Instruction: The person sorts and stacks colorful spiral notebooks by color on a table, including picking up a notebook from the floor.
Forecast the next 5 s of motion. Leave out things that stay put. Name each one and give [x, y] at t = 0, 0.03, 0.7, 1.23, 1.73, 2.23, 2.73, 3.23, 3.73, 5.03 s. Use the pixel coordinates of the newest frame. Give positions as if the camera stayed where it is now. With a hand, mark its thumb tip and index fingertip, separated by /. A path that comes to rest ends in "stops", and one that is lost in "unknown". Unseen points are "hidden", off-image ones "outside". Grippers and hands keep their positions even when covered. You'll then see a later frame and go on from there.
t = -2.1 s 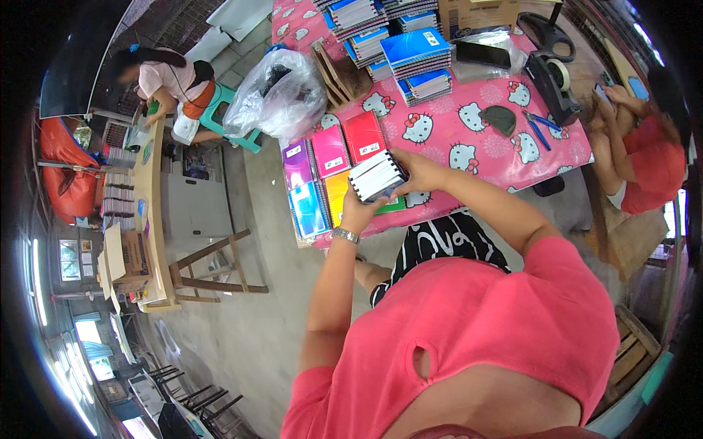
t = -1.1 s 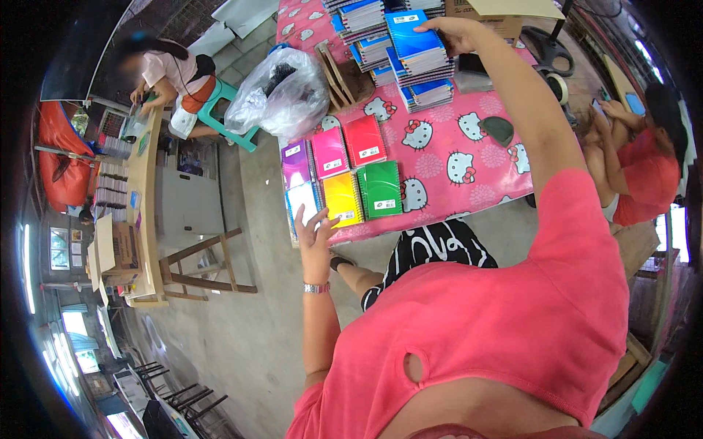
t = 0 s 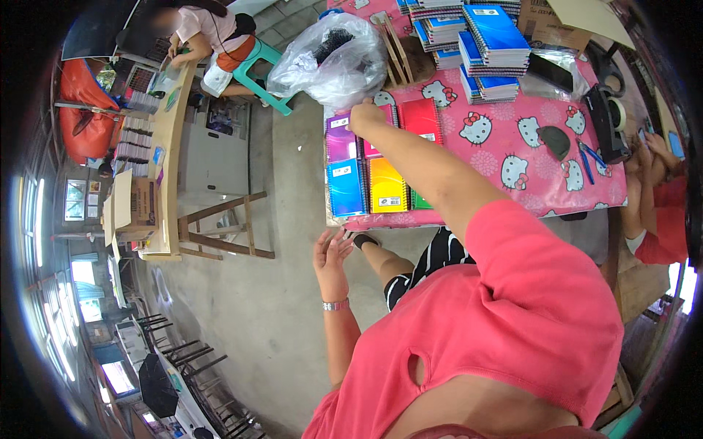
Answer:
purple spiral notebook: [341, 138] [341, 138] [360, 226] [368, 228] hidden hidden hidden hidden hidden [361, 237]
pink spiral notebook: [380, 127] [380, 127] [380, 127] [374, 113] [386, 220] [424, 256] [395, 233] [398, 231] [401, 229] hidden
red spiral notebook: [421, 121] [421, 121] [421, 121] [421, 121] [425, 124] [410, 243] [391, 254] [391, 253] [396, 253] hidden
green spiral notebook: [422, 198] [422, 198] [422, 198] [422, 198] [422, 198] [422, 198] [422, 198] [440, 181] [443, 182] [385, 265]
left hand: [333, 241]/[330, 230] [333, 241]/[331, 230] [350, 230]/[349, 219] [356, 229]/[359, 216] [375, 216]/[373, 204] [378, 229]/[395, 220] [373, 247]/[383, 238] [373, 244]/[384, 235] [381, 245]/[381, 239] [364, 256]/[373, 245]
right hand: [348, 127]/[359, 113] [350, 126]/[360, 112] [368, 111]/[376, 96] [380, 102]/[382, 84] [419, 122]/[433, 104] [405, 218]/[385, 209] [435, 206]/[428, 198] [437, 219]/[426, 206] [447, 203]/[436, 191] [382, 182]/[375, 176]

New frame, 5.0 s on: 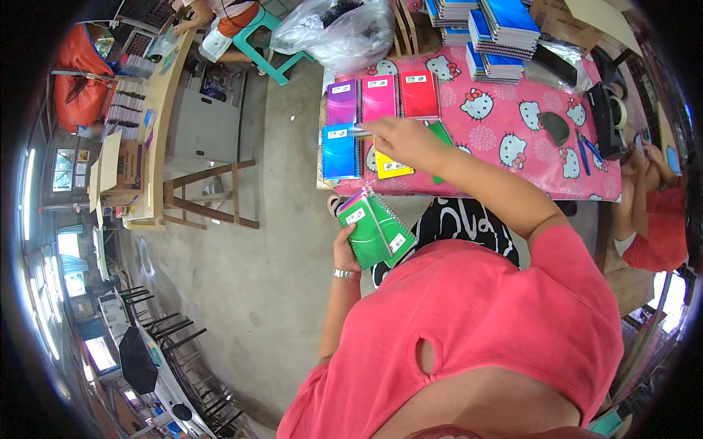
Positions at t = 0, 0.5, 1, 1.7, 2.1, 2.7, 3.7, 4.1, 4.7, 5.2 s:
yellow spiral notebook: [381, 139] [368, 247] [369, 241] hidden hidden hidden hidden hidden hidden hidden
blue spiral notebook: [339, 153] [339, 153] [338, 151] [483, 145] [486, 144] [481, 147] outside outside outside outside
red spiral notebook: [418, 94] [418, 94] [418, 94] [418, 94] [418, 94] [418, 94] [418, 94] [418, 94] [418, 94] [361, 88]
left hand: [352, 224]/[362, 214] [339, 231]/[360, 216] [334, 227]/[351, 216] [476, 157]/[457, 121] [483, 155]/[470, 113] [480, 163]/[471, 128] outside outside [325, 115]/[320, 113] [327, 101]/[330, 103]
right hand: [378, 144]/[371, 138] [353, 180]/[344, 172] [344, 158]/[349, 129] [485, 164]/[491, 111] [483, 156]/[500, 119] [484, 163]/[496, 123] outside/[543, 0] [538, 1]/[543, 15] [422, 98]/[433, 91] [369, 85]/[386, 72]

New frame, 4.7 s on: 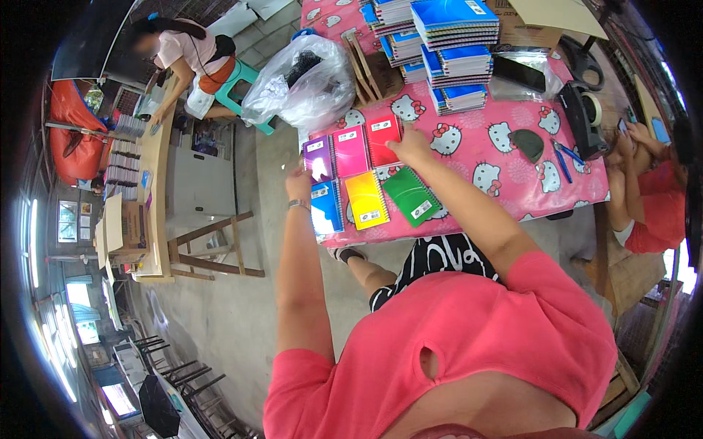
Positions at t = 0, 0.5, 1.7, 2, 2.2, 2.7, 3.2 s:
red spiral notebook: [383, 140] [330, 146] [326, 161] [326, 161] hidden hidden hidden
pink spiral notebook: [350, 151] [350, 151] [302, 170] [299, 163] stops
green spiral notebook: [412, 196] [412, 196] [412, 196] [411, 195] [337, 160] [311, 155] [311, 155]
yellow spiral notebook: [366, 200] [366, 200] [366, 200] [366, 200] [366, 200] [382, 199] [324, 156]
left hand: [304, 172]/[300, 170] [304, 158]/[308, 158] [280, 179]/[275, 174] [314, 195]/[304, 187] [284, 182]/[285, 176] [310, 176]/[300, 167] [279, 177]/[283, 170]
right hand: [391, 142]/[401, 132] [336, 141]/[352, 123] [350, 200]/[349, 176] [412, 200]/[413, 160] [338, 169]/[343, 122] [375, 186]/[376, 163] [308, 201]/[300, 194]

